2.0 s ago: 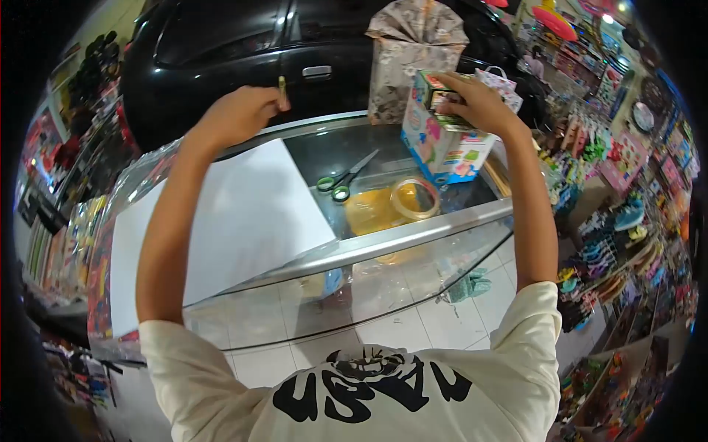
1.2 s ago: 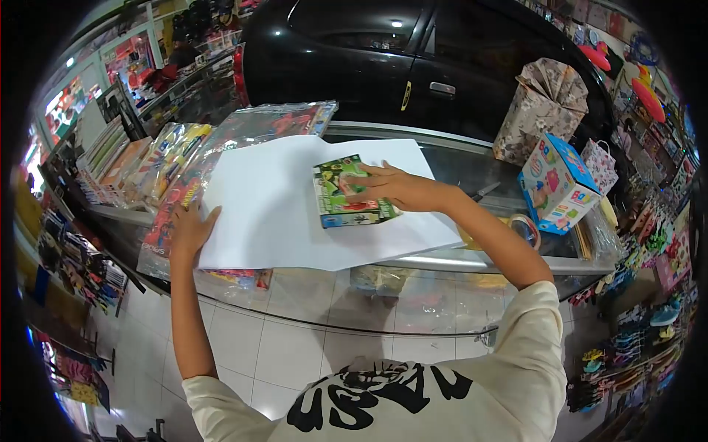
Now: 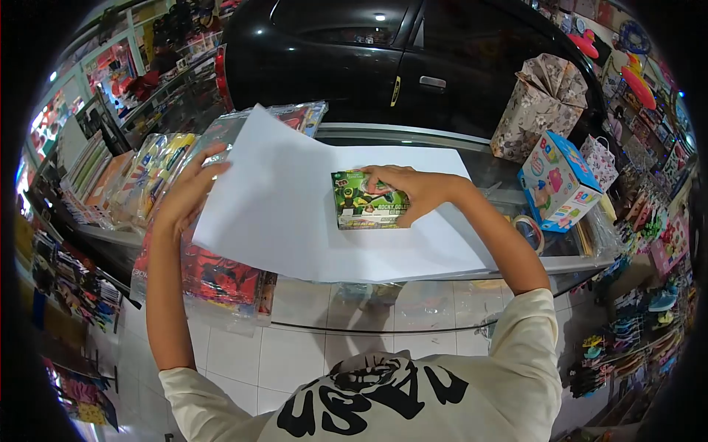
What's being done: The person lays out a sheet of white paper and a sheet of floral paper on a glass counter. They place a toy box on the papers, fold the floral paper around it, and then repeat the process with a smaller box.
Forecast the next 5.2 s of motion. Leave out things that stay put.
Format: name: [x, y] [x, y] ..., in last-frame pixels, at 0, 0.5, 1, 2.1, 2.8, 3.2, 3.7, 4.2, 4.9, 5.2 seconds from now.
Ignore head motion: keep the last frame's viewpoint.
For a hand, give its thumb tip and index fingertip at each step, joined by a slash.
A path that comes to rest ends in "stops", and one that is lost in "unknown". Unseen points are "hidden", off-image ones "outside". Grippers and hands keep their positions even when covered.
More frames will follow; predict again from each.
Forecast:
small green toy box: [370, 199] [384, 199] [394, 199] [394, 199] [394, 199] [394, 199] [394, 199] [380, 200] [362, 201] [520, 102]
green daisy wrapping paper with white back: [337, 210] [386, 217] [390, 215] hidden [394, 218] [399, 215] [389, 217] [372, 208] [381, 221] [392, 218]
left hand: [226, 165]/[225, 148] [349, 178]/[344, 151] [373, 215]/[357, 176] unknown
right hand: [404, 226]/[374, 193] [399, 230]/[374, 195] [432, 215]/[425, 179] [456, 202]/[465, 179] [482, 284]/[470, 246] [499, 229]/[506, 209] [462, 169]/[442, 168] [390, 225]/[381, 195] [393, 237]/[365, 179] [525, 143]/[542, 102]

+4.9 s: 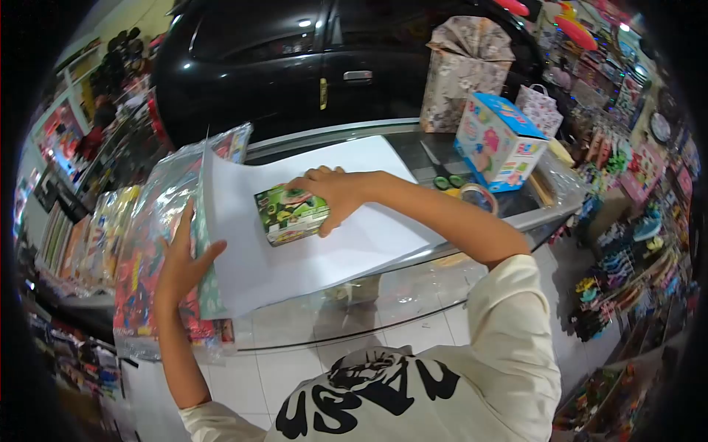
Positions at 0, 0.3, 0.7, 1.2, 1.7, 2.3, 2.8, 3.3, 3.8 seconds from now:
small green toy box: [293, 212] [430, 70] [506, 107] [513, 108] stops
green daisy wrapping paper with white back: [315, 227] [325, 221] [322, 222] [342, 212] [345, 214] [333, 217] [331, 207] [322, 195] [323, 189]
left hand: [218, 244]/[191, 203] [227, 249]/[199, 200] [212, 219]/[210, 194] [302, 222]/[293, 194] [301, 219]/[289, 197] [299, 223]/[288, 203] [292, 219]/[288, 182] [290, 212]/[288, 178] [292, 212]/[290, 179]
right hand: [330, 240]/[290, 190] [437, 110]/[451, 62] [468, 118]/[494, 88] [382, 246]/[372, 214] [323, 213]/[311, 195] [311, 220]/[300, 198] [297, 172]/[296, 164] stops

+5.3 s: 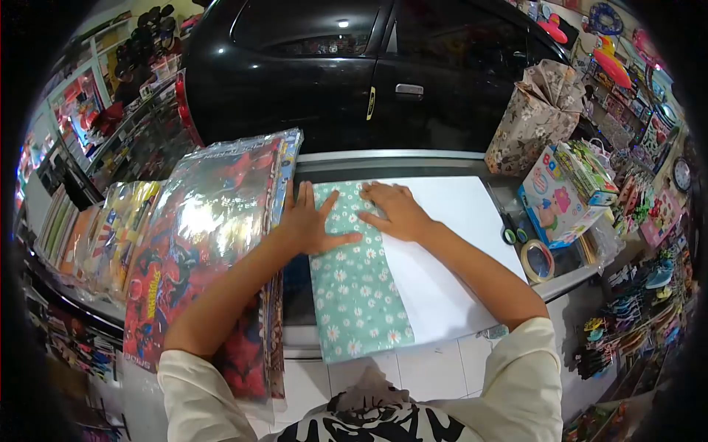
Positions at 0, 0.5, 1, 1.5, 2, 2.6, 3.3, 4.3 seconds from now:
green daisy wrapping paper with white back: [404, 263] [411, 264] [415, 265] [406, 255] [406, 258] [407, 267] [404, 261] [393, 219]
left hand: [358, 238]/[330, 190] [363, 284]/[325, 235] [378, 311]/[326, 273] [342, 224]/[316, 200] [342, 261]/[309, 238] [365, 349]/[319, 317] [337, 236]/[331, 203] [343, 228]/[337, 204]
right hand: [364, 217]/[365, 194] [361, 218]/[365, 194] [353, 210]/[364, 197] [336, 199]/[333, 185] [315, 200]/[310, 184] [313, 198]/[308, 182] [369, 209]/[366, 192] [370, 212]/[366, 192]

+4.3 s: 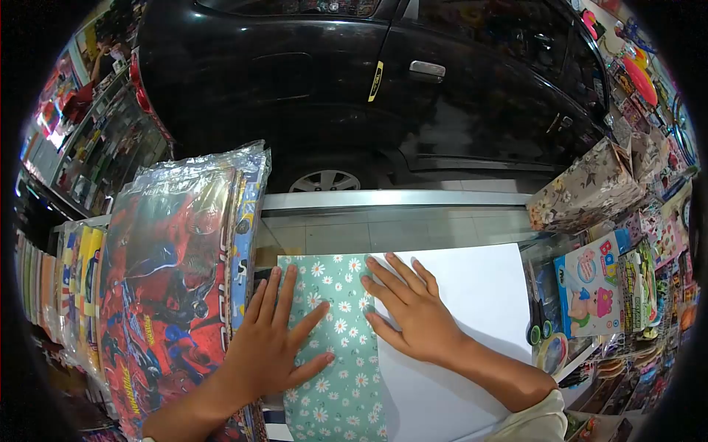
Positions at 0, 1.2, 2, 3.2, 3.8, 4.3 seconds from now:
green daisy wrapping paper with white back: [404, 343] [400, 371] [416, 368] [417, 326] [431, 422] [411, 419]
left hand: [332, 356]/[323, 307] [328, 349]/[321, 294] [324, 396]/[302, 357] outside outside/[418, 431] outside/[420, 431]
right hand: [371, 320]/[367, 282] [373, 317]/[370, 280] [302, 326]/[314, 275] [320, 303]/[336, 248] [513, 402]/[526, 366] [575, 369]/[569, 333]

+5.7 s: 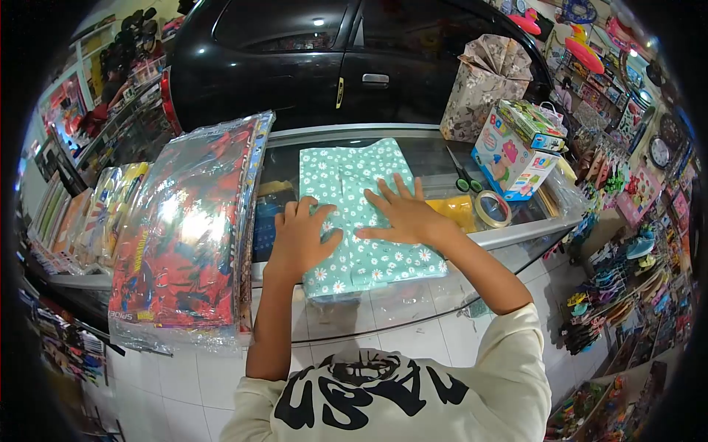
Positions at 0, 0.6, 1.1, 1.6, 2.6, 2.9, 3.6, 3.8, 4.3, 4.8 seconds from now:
green daisy wrapping paper with white back: [363, 215] [363, 215] [363, 214] [360, 194] [357, 182] [356, 183] [356, 184] [358, 188] [366, 218] [367, 224]
left hand: [337, 236]/[331, 212] [378, 128]/[382, 115] [345, 190]/[346, 164] [348, 185]/[349, 160] [347, 188]/[336, 157] stops

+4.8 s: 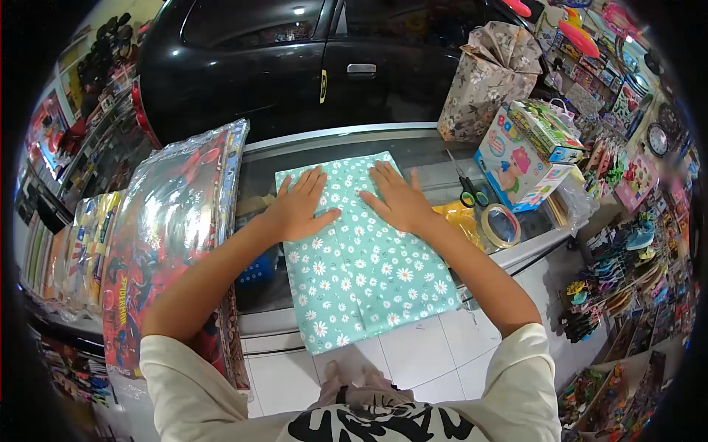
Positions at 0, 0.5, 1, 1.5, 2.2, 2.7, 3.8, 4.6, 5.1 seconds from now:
green daisy wrapping paper with white back: [361, 252] [360, 245] [360, 246] [361, 246] [358, 242] [356, 237] [351, 240] [340, 222] [342, 220]
left hand: [335, 216]/[319, 176] [368, 191]/[362, 168] [377, 175]/[379, 158] [351, 193]/[335, 160] [337, 205]/[320, 167] [337, 204]/[321, 166] [329, 193]/[319, 154] [351, 227]/[352, 186] unknown
right hand: [364, 195]/[377, 169] [378, 191]/[383, 167] [382, 179]/[392, 156] [377, 184]/[381, 162] [368, 190]/[378, 162] [368, 190]/[378, 163] unknown

